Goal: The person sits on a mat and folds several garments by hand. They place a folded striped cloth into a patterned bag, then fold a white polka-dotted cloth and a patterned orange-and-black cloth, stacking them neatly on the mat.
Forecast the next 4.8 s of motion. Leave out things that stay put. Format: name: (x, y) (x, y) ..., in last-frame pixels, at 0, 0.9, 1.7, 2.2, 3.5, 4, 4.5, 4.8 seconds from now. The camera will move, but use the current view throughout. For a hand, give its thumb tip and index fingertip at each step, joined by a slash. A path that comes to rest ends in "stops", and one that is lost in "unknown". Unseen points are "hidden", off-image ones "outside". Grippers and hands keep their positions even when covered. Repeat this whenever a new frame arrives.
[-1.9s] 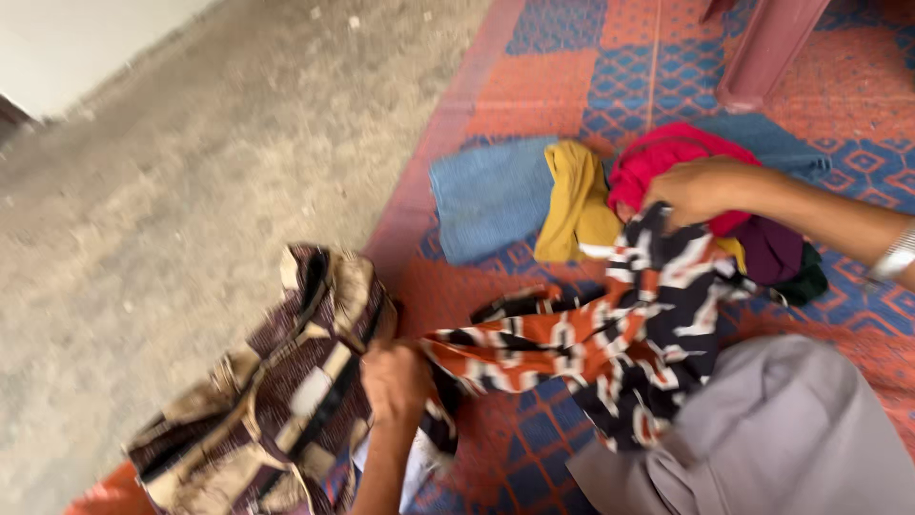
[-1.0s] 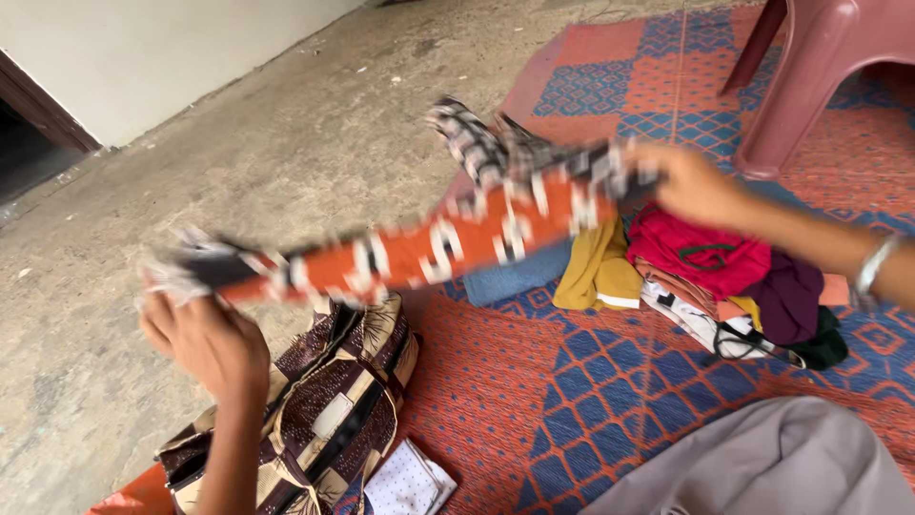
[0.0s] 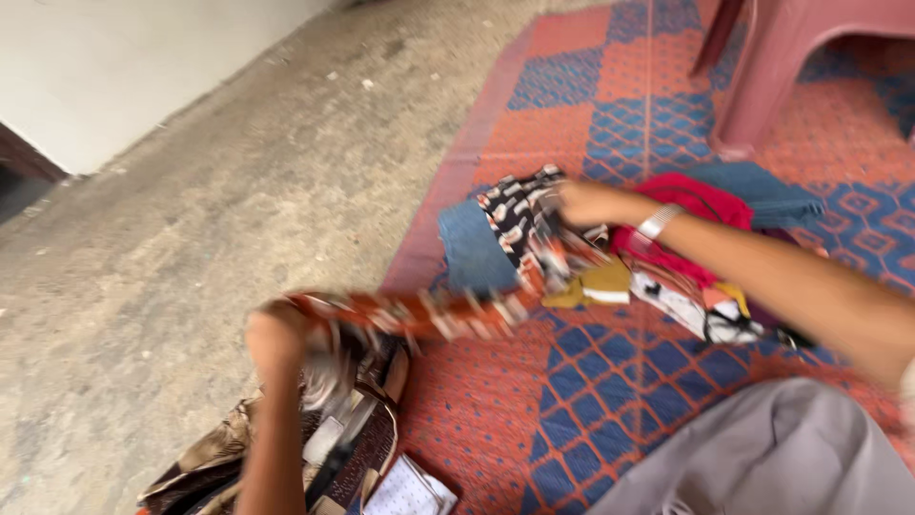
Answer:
orange-and-black patterned garment: (493, 293) (540, 400) (584, 358) (583, 372) (609, 372) (606, 361) (593, 382) (593, 386)
left hand: (289, 312)/(301, 319) (285, 409)/(283, 403) (413, 374)/(411, 373) (459, 470)/(458, 472) (516, 323)/(532, 318) (468, 300)/(447, 280) (446, 376)/(412, 374) (474, 335)/(462, 322)
right hand: (567, 218)/(553, 216) (737, 385)/(715, 381) (763, 384)/(758, 390) (764, 362)/(736, 375) (770, 416)/(777, 412) (805, 404)/(806, 404) (824, 403)/(813, 397) (818, 400)/(811, 398)

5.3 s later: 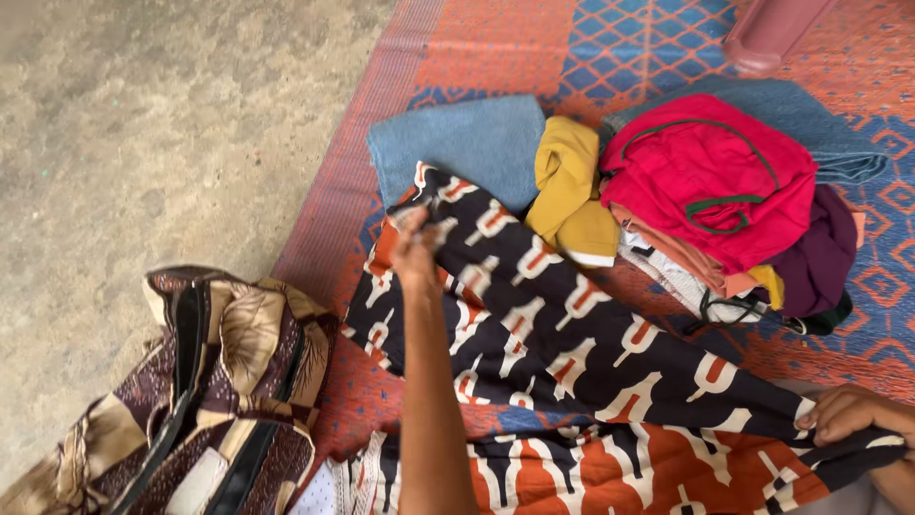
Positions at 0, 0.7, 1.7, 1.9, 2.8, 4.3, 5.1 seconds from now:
orange-and-black patterned garment: (572, 379) (565, 394) (587, 378) (587, 385) (569, 369) (526, 359) (563, 306)
left hand: (426, 223)/(418, 209) (392, 322)/(354, 306) (284, 242)/(299, 224) (277, 237)/(274, 240) (378, 315)/(341, 314) (341, 246)/(347, 242) (227, 267)/(225, 251)
right hand: (828, 419)/(813, 417) (820, 401)/(815, 402) (801, 373)/(796, 370) (805, 374)/(794, 368) (829, 363)/(819, 359) (629, 274)/(640, 273) (737, 152)/(732, 168)

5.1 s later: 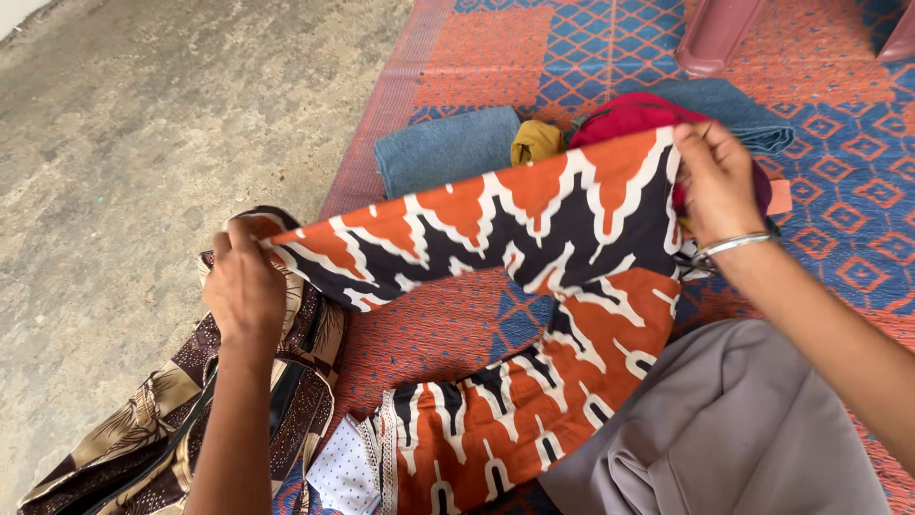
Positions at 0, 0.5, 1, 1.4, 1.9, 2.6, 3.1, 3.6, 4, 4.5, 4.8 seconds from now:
orange-and-black patterned garment: (543, 272) (457, 208) (368, 71) (543, 269) (547, 279) (553, 286) (533, 300) (493, 350) (480, 350) (476, 352) (475, 332)
brown-and-beige patterned bag: (207, 393) (207, 393) (207, 393) (207, 393) (204, 397) (152, 400) stops
left hand: (260, 250)/(258, 238) (130, 178)/(123, 173) (169, 275)/(124, 233) (423, 459)/(394, 421) (333, 389)/(329, 380) (381, 401)/(354, 357) (311, 422)/(298, 433) (283, 480)/(257, 471) (270, 489)/(243, 464) (532, 357)/(497, 326) (536, 339)/(499, 313)
right hand: (680, 136)/(678, 149) (559, 27)/(546, 39) outside (686, 225)/(677, 230) (667, 261)/(662, 267) (664, 272)/(664, 282) (643, 309)/(644, 310) (616, 360)/(628, 356) (594, 302)/(584, 286) (556, 354)/(538, 310) (552, 265)/(549, 242)

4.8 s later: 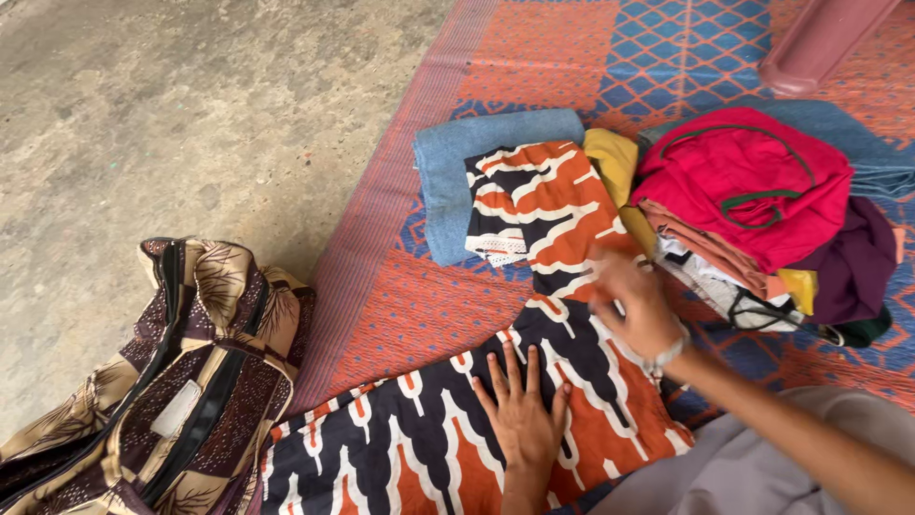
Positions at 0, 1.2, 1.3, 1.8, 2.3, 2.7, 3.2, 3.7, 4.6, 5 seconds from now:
orange-and-black patterned garment: (500, 365) (475, 418) (473, 422) (456, 424) (457, 449) (478, 390) (504, 367) (479, 372) (465, 420) (457, 420)
left hand: (569, 380)/(529, 345) (461, 365)/(406, 364) (490, 353)/(431, 340) (381, 406)/(373, 400) (349, 436)/(335, 452) (282, 260)/(260, 244) (331, 57)/(310, 60) (221, 156)/(228, 159) (309, 492)/(276, 477) (272, 478)/(253, 471)
right hand: (594, 299)/(594, 273) (582, 429)/(557, 422) (584, 433)/(555, 423) (570, 441)/(542, 420) (583, 405)/(573, 387) (624, 356)/(641, 295) (576, 423)/(571, 414) (599, 340)/(615, 286) (608, 321)/(588, 296) (592, 329)/(579, 314)

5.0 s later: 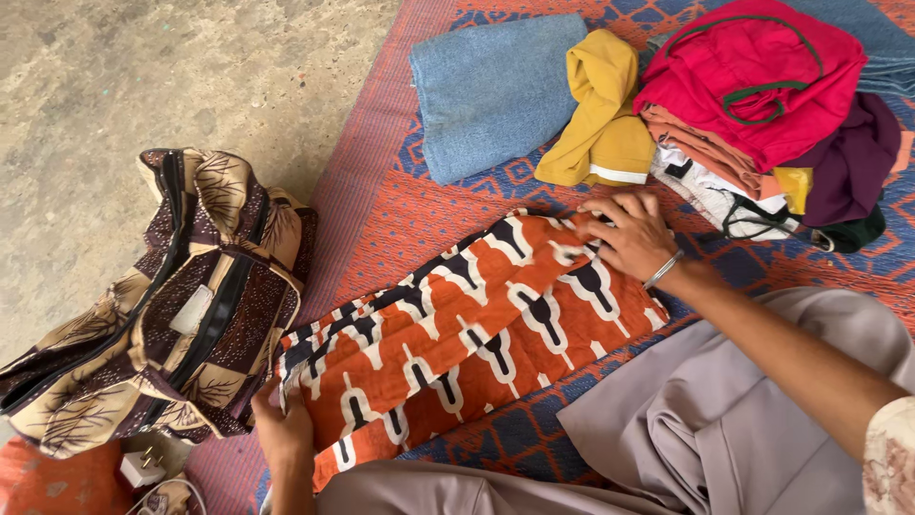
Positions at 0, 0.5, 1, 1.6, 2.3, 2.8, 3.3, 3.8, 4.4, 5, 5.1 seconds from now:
orange-and-black patterned garment: (465, 336) (461, 350) (463, 350) (471, 345) (428, 361) (421, 368) (423, 363) (423, 360) (533, 338) (519, 348) (522, 343)
left hand: (294, 390)/(276, 385) (331, 401)/(280, 383) (510, 316)/(465, 289) (516, 312)/(485, 283) (476, 305)/(462, 286) (459, 292)/(448, 278) (498, 309)/(474, 283) (525, 318)/(509, 284) (546, 304)/(567, 276) (537, 326)/(530, 313) (537, 329)/(531, 315)
right hand: (599, 247)/(585, 232) (618, 282)/(609, 290) (522, 302)/(508, 262) (586, 260)/(592, 220) (506, 337)/(487, 310) (495, 341)/(487, 289) (504, 292)/(510, 248) (524, 299)/(551, 251) (615, 284)/(605, 254) (549, 333)/(546, 295) (565, 313)/(563, 283)

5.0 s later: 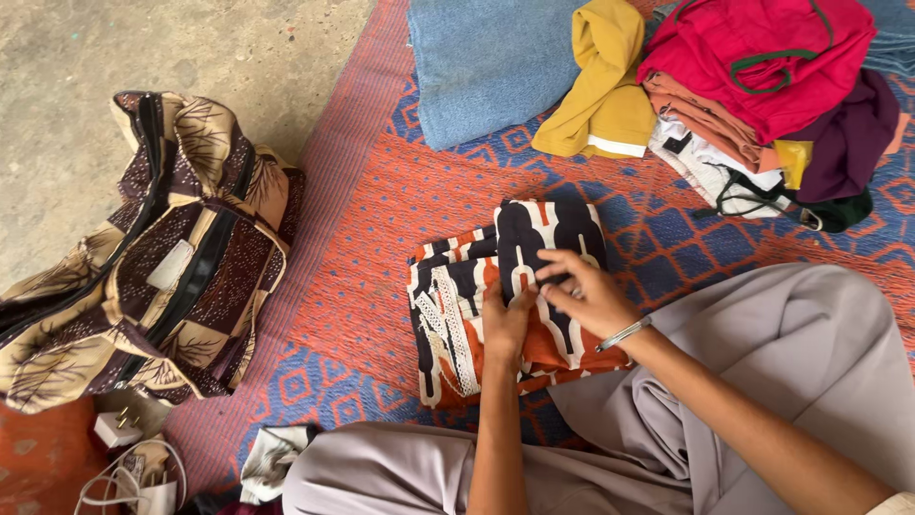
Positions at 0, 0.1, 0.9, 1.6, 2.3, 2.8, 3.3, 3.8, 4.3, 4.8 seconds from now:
orange-and-black patterned garment: (515, 308) (517, 303) (522, 303) (523, 300) (531, 293) (519, 292) stops
left hand: (533, 285)/(526, 273) (534, 288)/(527, 275) (552, 297)/(541, 252) (584, 288)/(544, 254) (494, 261)/(503, 270) (474, 267)/(458, 250) (530, 283)/(494, 261) (526, 285)/(487, 258) (526, 286)/(480, 263) (534, 286)/(490, 260)
right hand: (546, 292)/(543, 254) (563, 271)/(561, 240) (560, 277)/(558, 237) (594, 266)/(610, 239) (527, 303)/(519, 265) (499, 300)/(498, 257) (509, 263)/(488, 248) (494, 249)/(492, 212) (487, 253)/(481, 212) (506, 239)/(526, 200)

